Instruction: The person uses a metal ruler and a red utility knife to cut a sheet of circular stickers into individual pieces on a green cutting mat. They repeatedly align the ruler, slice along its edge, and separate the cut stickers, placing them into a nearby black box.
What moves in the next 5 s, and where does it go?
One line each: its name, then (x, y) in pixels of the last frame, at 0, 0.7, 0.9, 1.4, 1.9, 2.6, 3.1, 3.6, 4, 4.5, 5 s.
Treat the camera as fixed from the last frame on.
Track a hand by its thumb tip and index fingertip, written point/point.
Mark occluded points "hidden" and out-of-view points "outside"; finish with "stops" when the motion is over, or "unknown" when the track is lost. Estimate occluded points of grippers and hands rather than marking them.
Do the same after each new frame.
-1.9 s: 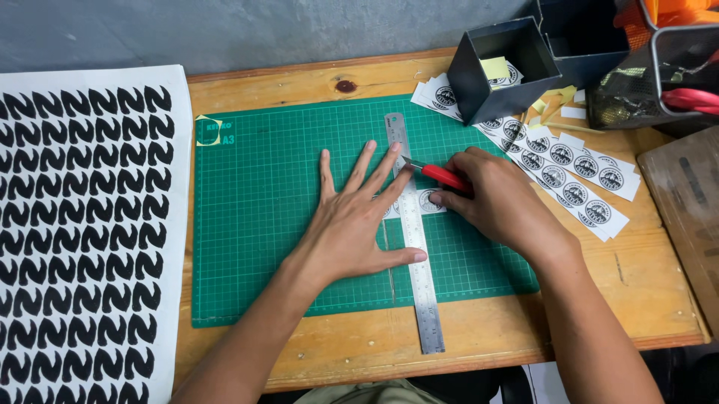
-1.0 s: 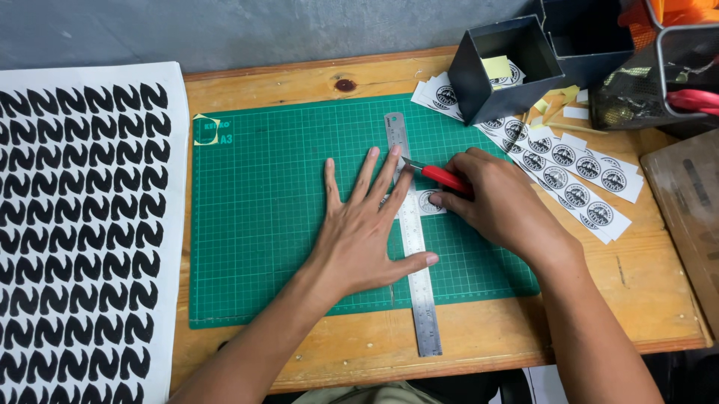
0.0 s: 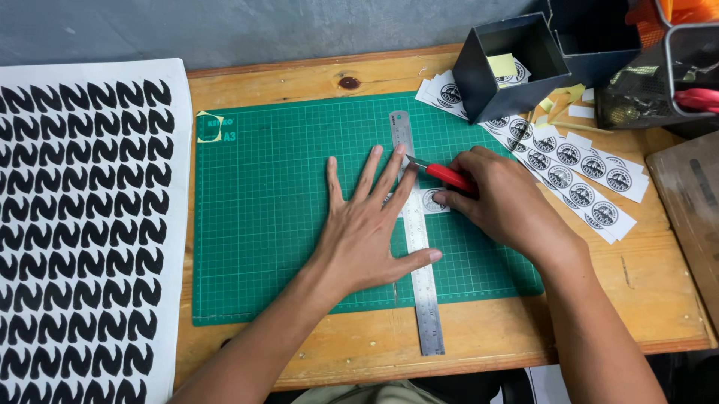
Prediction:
red utility knife: (461, 182) (460, 182) (461, 182) (482, 153) (470, 169) (470, 170) (477, 161) (474, 165) (474, 166) (476, 165) (451, 224)
left hand: (442, 253)/(416, 165) (441, 254)/(417, 165) (442, 253)/(417, 165) (424, 245)/(413, 181) (424, 245)/(413, 178) (424, 242)/(413, 177) (428, 252)/(415, 185) (427, 250)/(413, 184) (427, 249)/(413, 183) (427, 250)/(414, 184) (429, 248)/(405, 211)
right hand: (435, 197)/(466, 190) (435, 196)/(466, 190) (435, 196)/(464, 190) (458, 164)/(479, 169) (444, 186)/(472, 181) (444, 186)/(474, 180) (451, 171)/(474, 171) (449, 177)/(479, 178) (449, 178)/(479, 179) (449, 177)/(472, 170) (448, 240)/(448, 181)

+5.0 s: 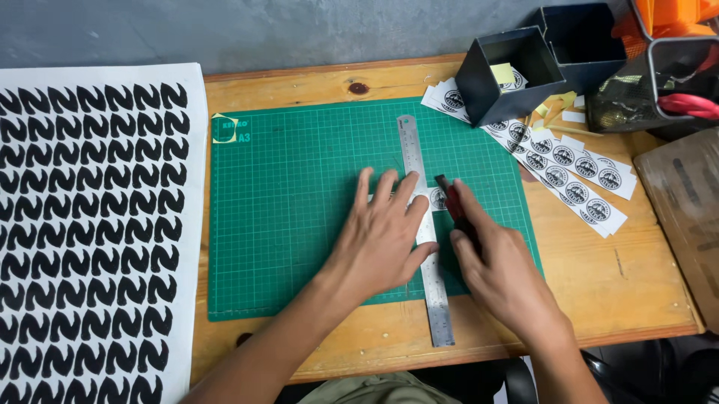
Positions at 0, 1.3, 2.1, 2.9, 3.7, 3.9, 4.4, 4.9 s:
red utility knife: (461, 219) (522, 180) (522, 190) stops
left hand: (438, 244)/(415, 208) (440, 259)/(429, 196) (435, 261)/(423, 203) (435, 260)/(423, 204) (434, 262)/(416, 198) (434, 261)/(417, 197) (431, 255)/(417, 192) (433, 250)/(421, 185)
right hand: (457, 235)/(455, 180) (519, 209)/(510, 161) (438, 200)/(441, 143) (435, 202)/(428, 145) (436, 193)/(434, 188) (440, 192)/(436, 189) (444, 197)/(444, 188) (445, 195)/(445, 184)

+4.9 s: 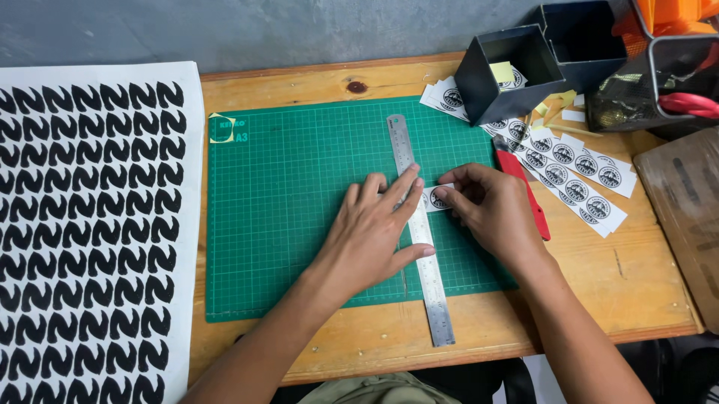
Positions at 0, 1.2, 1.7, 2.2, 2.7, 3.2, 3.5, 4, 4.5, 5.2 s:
red utility knife: (521, 190) (521, 190) (521, 190) (521, 190) (521, 190) (501, 189) (478, 154) (467, 170) stops
square-cut round-logo sticker: (439, 198) (444, 195) (444, 197) (468, 186) (506, 65) stops
left hand: (431, 251)/(419, 186) (427, 250)/(419, 208) (426, 250)/(418, 207) (425, 250)/(417, 207) (379, 208)/(396, 177) (402, 208)/(395, 153) (406, 205)/(398, 150) (433, 231)/(409, 172) (432, 232)/(412, 163) (439, 248)/(418, 168)
right hand: (443, 196)/(443, 184) (441, 199)/(435, 171) (433, 192)/(433, 169) (464, 172)/(468, 148) (581, 73)/(579, 60) (487, 187)/(518, 187) (467, 161)/(490, 161) (441, 197)/(466, 168) stops

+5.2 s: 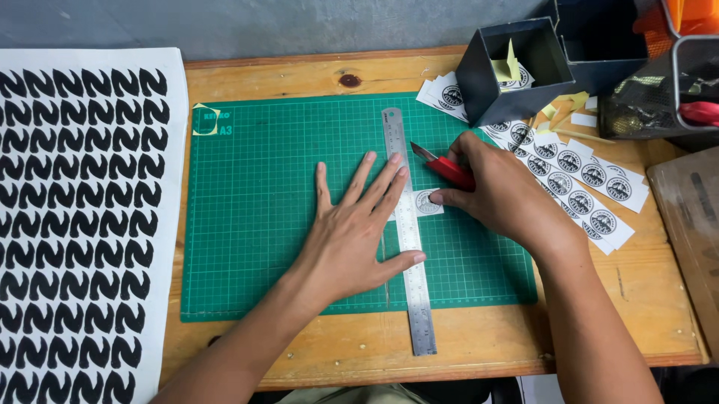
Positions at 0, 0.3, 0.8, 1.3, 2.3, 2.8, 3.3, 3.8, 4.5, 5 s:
red utility knife: (460, 177) (459, 177) (458, 177) (512, 130) (422, 238) (453, 267) (489, 189) (504, 197) stops
square-cut round-logo sticker: (429, 202) (429, 202) (429, 201) (428, 203) (428, 203) (428, 203) (428, 203) (431, 204) (507, 68) (507, 68)
left hand: (426, 256)/(407, 170) (427, 256)/(406, 170) (427, 252)/(407, 170) (424, 257)/(398, 213) (408, 263)/(406, 212) (411, 265)/(404, 213) (411, 267)/(403, 212) (411, 267)/(405, 212) (380, 215)/(378, 188) (377, 213)/(374, 169)
right hand: (432, 200)/(459, 174) (433, 201)/(459, 173) (432, 201)/(458, 172) (496, 152)/(493, 115) (422, 244)/(426, 200) (447, 273)/(446, 226) (442, 215)/(450, 163) (439, 206)/(436, 155) (457, 186)/(475, 186) (429, 207)/(425, 175)

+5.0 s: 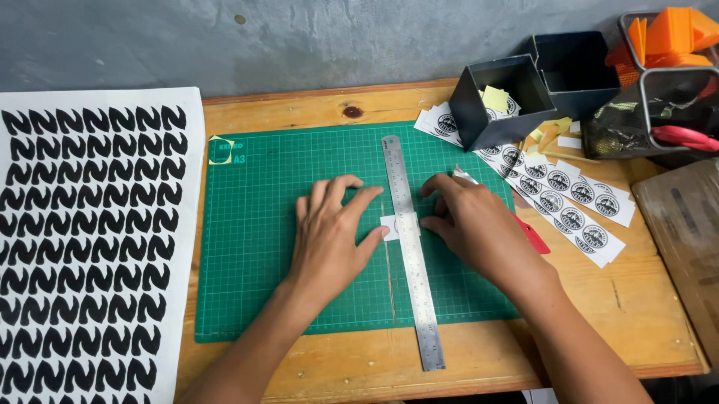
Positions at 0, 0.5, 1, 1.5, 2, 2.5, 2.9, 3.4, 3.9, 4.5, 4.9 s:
metal ruler: (411, 250) (411, 250) (412, 253) (412, 251) (445, 244) (445, 243) (445, 243) (445, 242) (446, 244) (443, 243) (440, 238)
short strip of round-logo stickers: (397, 227) (414, 222) (404, 252) (401, 252) (387, 228) (387, 227) (392, 237) (390, 235) (394, 242) (397, 236) (400, 231)
left hand: (381, 233)/(377, 193) (406, 235)/(398, 192) (391, 237)/(391, 196) (391, 246)/(385, 202) (383, 240)/(387, 211) (376, 238)/(380, 219) (374, 231)/(396, 223) (397, 249)/(399, 235) (393, 244)/(401, 220) (392, 242)/(395, 224) (384, 232)/(401, 226)
right hand: (430, 226)/(425, 197) (430, 233)/(432, 210) (419, 241)/(428, 244) (417, 225)/(426, 199) (436, 221)/(439, 160) (435, 224)/(437, 163) (441, 225)/(445, 164) (440, 224)/(445, 160) (445, 220)/(448, 156) (432, 232)/(441, 167) (436, 213)/(433, 207)

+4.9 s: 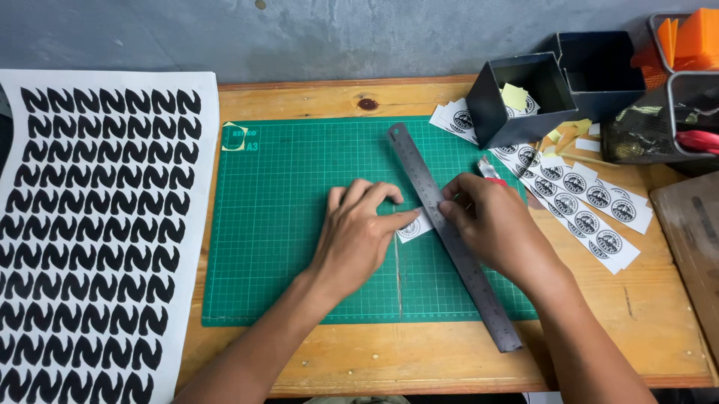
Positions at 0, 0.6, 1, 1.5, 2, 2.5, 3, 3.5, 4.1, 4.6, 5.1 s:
metal ruler: (452, 236) (425, 247) stops
red utility knife: (509, 205) (509, 205) (509, 205) (509, 205) (509, 205) (509, 205) (509, 205) (495, 201) (456, 200) (458, 199) (466, 197)
left hand: (395, 226)/(413, 221) (400, 215)/(391, 206) (438, 257)/(410, 182) (434, 261)/(409, 182) (435, 257)/(411, 179) (436, 254)/(411, 179) (435, 257)/(412, 202) stops
right hand: (449, 210)/(446, 204) (423, 220)/(426, 219) (437, 217)/(441, 201) (431, 217)/(441, 203) (432, 217)/(441, 202) (431, 217)/(441, 203) (519, 190)/(541, 182) (486, 212)/(502, 190) (432, 208)/(462, 187) (430, 206)/(462, 187) (443, 199)/(466, 187)

